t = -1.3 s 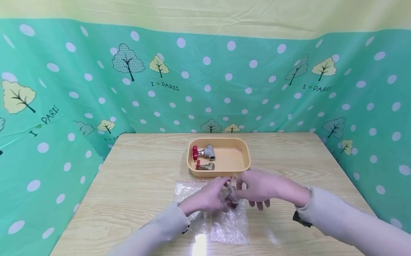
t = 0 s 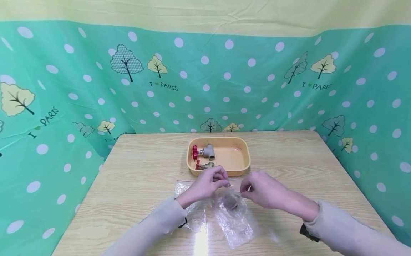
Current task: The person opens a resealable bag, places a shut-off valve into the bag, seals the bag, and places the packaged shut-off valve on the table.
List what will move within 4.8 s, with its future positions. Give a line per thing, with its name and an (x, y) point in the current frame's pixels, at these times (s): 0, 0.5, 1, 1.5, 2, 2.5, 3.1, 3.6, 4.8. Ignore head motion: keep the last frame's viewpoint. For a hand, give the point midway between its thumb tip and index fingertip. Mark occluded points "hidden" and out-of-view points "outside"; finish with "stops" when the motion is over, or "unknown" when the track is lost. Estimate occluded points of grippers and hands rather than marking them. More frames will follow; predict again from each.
left hand: (226, 183) (223, 185) (227, 194) (227, 192) (221, 186) (223, 195) (226, 198) (228, 197) (214, 189)
right hand: (240, 197) (241, 192) (239, 188) (240, 185) (240, 183) (238, 187) (237, 187) (240, 188) (241, 186)

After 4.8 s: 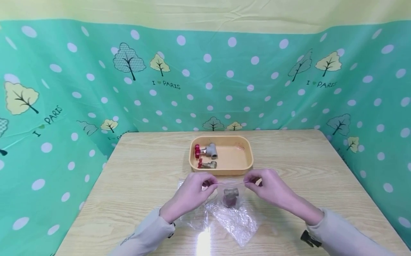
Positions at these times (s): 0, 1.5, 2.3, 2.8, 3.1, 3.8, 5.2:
right hand: (243, 186) (226, 184) (217, 186) (217, 186) (219, 186) (221, 187) (227, 187)

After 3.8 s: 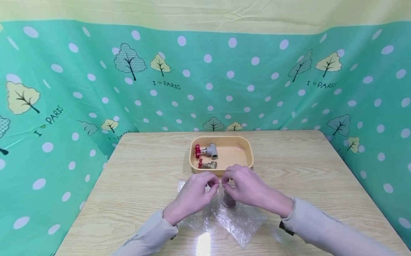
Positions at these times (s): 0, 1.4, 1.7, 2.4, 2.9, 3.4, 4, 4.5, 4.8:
right hand: (221, 187) (227, 187) (229, 187) (233, 187) (233, 188) (236, 187) (239, 186) (242, 187) (242, 187)

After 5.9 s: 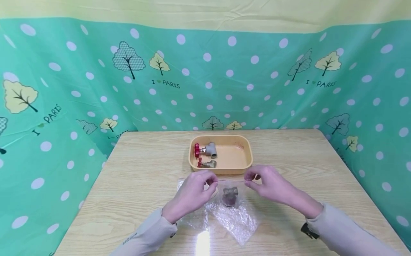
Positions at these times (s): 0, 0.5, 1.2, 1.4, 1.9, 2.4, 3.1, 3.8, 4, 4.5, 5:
clear resealable bag: (230, 193) (229, 193) (229, 193) (229, 194) (229, 193) (230, 193) (230, 192) (233, 191) (234, 189) (239, 187) (245, 184)
metal shut-off valve with red handle: (230, 196) (230, 196) (230, 196) (230, 196) (230, 196) (230, 196) (231, 195) (234, 193) (236, 191) (240, 190) (246, 187)
left hand: (215, 186) (216, 186) (221, 186) (221, 186) (221, 186) (219, 190) (218, 197) stops
right hand: (244, 185) (234, 186) (232, 186) (232, 186) (232, 186) (232, 187) (232, 187) (236, 184) (238, 183) (242, 181) (249, 179)

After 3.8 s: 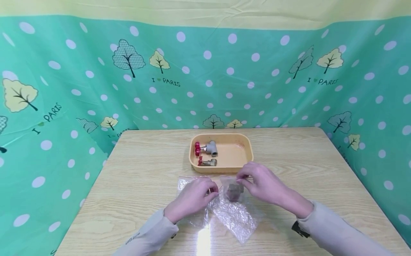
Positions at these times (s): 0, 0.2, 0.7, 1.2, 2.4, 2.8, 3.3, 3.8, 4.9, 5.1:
clear resealable bag: (233, 190) (235, 188) (239, 186) (245, 182) (257, 176) (261, 173) (265, 167) (269, 162) (271, 154) (272, 152)
metal shut-off valve with red handle: (234, 192) (236, 190) (240, 189) (246, 186) (256, 179) (260, 176) (264, 171) (267, 167) (269, 158) (270, 155)
right hand: (236, 183) (238, 182) (243, 180) (249, 178) (262, 171) (267, 167) (272, 162) (275, 157) (277, 147) (278, 144)

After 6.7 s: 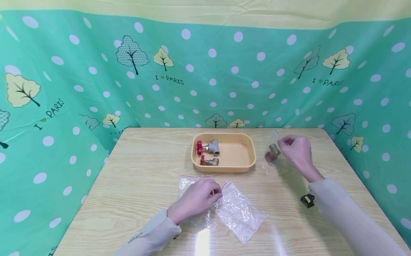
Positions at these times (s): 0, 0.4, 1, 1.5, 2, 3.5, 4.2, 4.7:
left hand: (220, 198) (221, 198) (221, 198) (221, 198) (221, 198) (214, 202) (213, 206) (212, 207)
right hand: (280, 142) (280, 142) (281, 140) (281, 139) (282, 135) (256, 195) (251, 205) (251, 208)

